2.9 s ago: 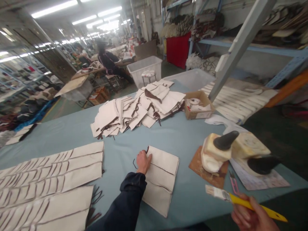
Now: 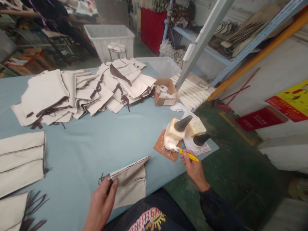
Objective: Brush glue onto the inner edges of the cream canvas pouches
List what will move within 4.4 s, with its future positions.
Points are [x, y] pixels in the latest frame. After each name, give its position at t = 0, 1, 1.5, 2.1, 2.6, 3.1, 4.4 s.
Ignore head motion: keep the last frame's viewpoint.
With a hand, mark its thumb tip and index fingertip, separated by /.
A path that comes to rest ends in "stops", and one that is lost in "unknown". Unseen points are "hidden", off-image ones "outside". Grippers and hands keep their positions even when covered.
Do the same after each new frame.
cream canvas pouch with brown lining: [129, 182] [134, 183] [127, 192] [123, 185] [124, 189] [125, 186] [128, 227]
yellow-handled glue brush: [185, 153] [183, 163] [178, 168] [162, 194] [166, 203] [160, 201] [151, 211]
left hand: [120, 181]/[116, 191] [122, 187]/[121, 196] [114, 197]/[125, 194] [116, 216]/[129, 205] [120, 219]/[132, 217] [122, 217]/[131, 221] [110, 224]/[121, 211]
right hand: [184, 152]/[182, 152] [183, 166]/[175, 161] [184, 172]/[173, 169] [165, 180]/[162, 189] [164, 188]/[164, 198] [159, 187]/[159, 198] [149, 200]/[146, 207]

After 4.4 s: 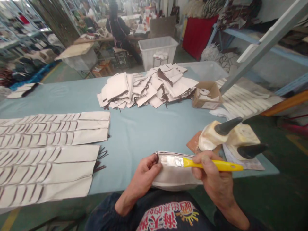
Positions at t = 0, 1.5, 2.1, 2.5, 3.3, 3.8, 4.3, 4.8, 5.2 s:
cream canvas pouch with brown lining: [176, 173] [171, 175] [153, 151] [155, 151] [155, 154] [157, 161] [161, 157] [160, 165] [154, 153]
yellow-handled glue brush: [199, 164] [190, 164] [196, 163] [193, 163] [194, 169] [194, 157] [178, 139] [182, 147] [183, 156]
left hand: [165, 164]/[168, 165] [162, 170]/[167, 172] [158, 172]/[166, 173] [160, 171]/[168, 173] [160, 172]/[166, 177] [153, 164]/[153, 171] [145, 160]/[150, 161] [153, 169]/[155, 175] [151, 168]/[154, 175]
right hand: [200, 155]/[193, 163] [191, 160]/[184, 165] [188, 155]/[190, 166] [182, 158]/[185, 167] [188, 161]/[189, 173] [188, 156]/[182, 151] [175, 138]/[172, 137] [181, 140]/[174, 145] [181, 147]/[176, 156]

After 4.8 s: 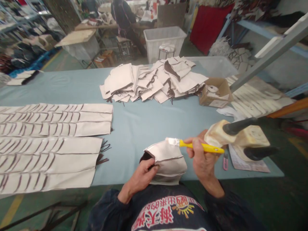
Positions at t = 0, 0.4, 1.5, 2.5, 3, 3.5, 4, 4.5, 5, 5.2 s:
cream canvas pouch with brown lining: [167, 162] [161, 149] [161, 149] [162, 150] [162, 151] [166, 150] [176, 165] [177, 168] [174, 169] [172, 170]
yellow-handled glue brush: [194, 146] [195, 155] [203, 166] [201, 161] [204, 160] [200, 162] [194, 153] [197, 159] [200, 162] [190, 166]
left hand: [160, 166]/[162, 171] [158, 165]/[161, 172] [160, 166]/[168, 167] [162, 169]/[168, 175] [163, 169]/[169, 173] [166, 164]/[167, 173] [172, 160]/[173, 159] [171, 160]/[172, 161] [167, 161]/[169, 158] [168, 161]/[170, 158]
right hand: [193, 138]/[184, 143] [194, 145]/[187, 154] [197, 158]/[190, 167] [198, 149]/[194, 162] [197, 150]/[196, 163] [199, 148]/[194, 161] [189, 148]/[186, 156] [191, 156]/[187, 163] [193, 159]/[187, 163] [188, 167]/[182, 169]

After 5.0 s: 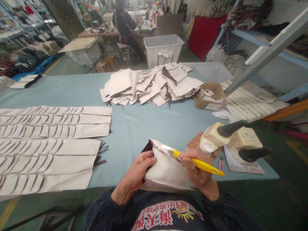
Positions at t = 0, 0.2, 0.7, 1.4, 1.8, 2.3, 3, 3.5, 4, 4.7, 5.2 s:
cream canvas pouch with brown lining: [167, 168] [165, 169] [163, 170] [167, 166] [165, 161] [163, 158] [157, 157] [158, 156] [159, 155] [161, 153] [173, 171]
yellow-handled glue brush: [189, 160] [180, 164] [172, 147] [175, 138] [190, 166] [184, 174] [191, 176] [190, 178] [186, 171] [190, 166] [184, 152]
left hand: [160, 160]/[163, 158] [161, 160]/[164, 158] [162, 160]/[165, 159] [163, 172]/[164, 177] [160, 171]/[161, 179] [156, 175]/[161, 180] [154, 173]/[159, 180] [155, 173]/[161, 177] [156, 172]/[161, 180] [160, 160]/[163, 162] [166, 161]/[169, 160]
right hand: [182, 157]/[178, 161] [177, 164]/[173, 167] [169, 148]/[165, 146] [174, 138]/[172, 138] [186, 160]/[181, 166] [181, 166]/[175, 176] [184, 169]/[179, 176] [185, 172]/[180, 180] [181, 161]/[176, 172] [186, 159]/[180, 169] [179, 148]/[175, 154]

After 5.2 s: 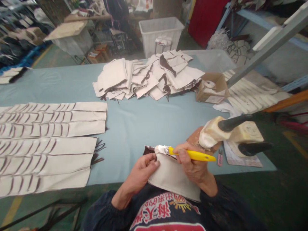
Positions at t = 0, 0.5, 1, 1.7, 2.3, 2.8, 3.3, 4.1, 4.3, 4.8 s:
cream canvas pouch with brown lining: [171, 173] [172, 176] [170, 173] [164, 158] [162, 158] [162, 159] [169, 160] [166, 156] [168, 153] [167, 150]
yellow-handled glue brush: [184, 153] [186, 159] [186, 164] [171, 172] [170, 168] [180, 146] [177, 136] [184, 158] [179, 168] [178, 171]
left hand: [164, 163]/[167, 161] [161, 162]/[164, 162] [159, 160]/[162, 160] [161, 157]/[164, 155] [155, 155]/[159, 151] [158, 157]/[162, 153] [154, 160]/[158, 164] [155, 166]/[162, 169] [157, 166]/[163, 171] [155, 164]/[159, 172]
right hand: [179, 150]/[174, 155] [179, 153]/[175, 162] [178, 159]/[173, 166] [164, 168]/[161, 174] [165, 165]/[160, 169] [175, 146]/[170, 146] [174, 134]/[172, 135] [178, 152]/[172, 157] [175, 164]/[170, 171] [173, 164]/[169, 172]

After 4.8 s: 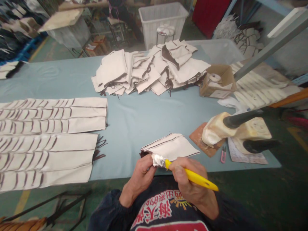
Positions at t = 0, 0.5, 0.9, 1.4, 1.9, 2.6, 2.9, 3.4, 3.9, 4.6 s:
cream canvas pouch with brown lining: [169, 148] [168, 147] [167, 147] [164, 149] [164, 149] [169, 166] [165, 165] [167, 166] [170, 168] [172, 163]
yellow-handled glue brush: [183, 171] [185, 173] [182, 155] [182, 149] [190, 157] [166, 149] [165, 145] [181, 152] [196, 150] [195, 147]
left hand: [156, 162]/[161, 170] [155, 159]/[158, 168] [157, 161]/[161, 168] [154, 161]/[162, 163] [154, 164]/[164, 162] [156, 169]/[156, 176] [151, 169]/[154, 173] [153, 169]/[160, 171] [158, 166]/[164, 156] [160, 160]/[163, 148]
right hand: [177, 165]/[172, 172] [177, 166]/[172, 174] [184, 143]/[178, 156] [181, 141]/[174, 150] [189, 147]/[184, 159] [159, 140]/[164, 152] [161, 137]/[160, 149] [174, 148]/[171, 154] [198, 144]/[188, 151] [201, 138]/[192, 145]

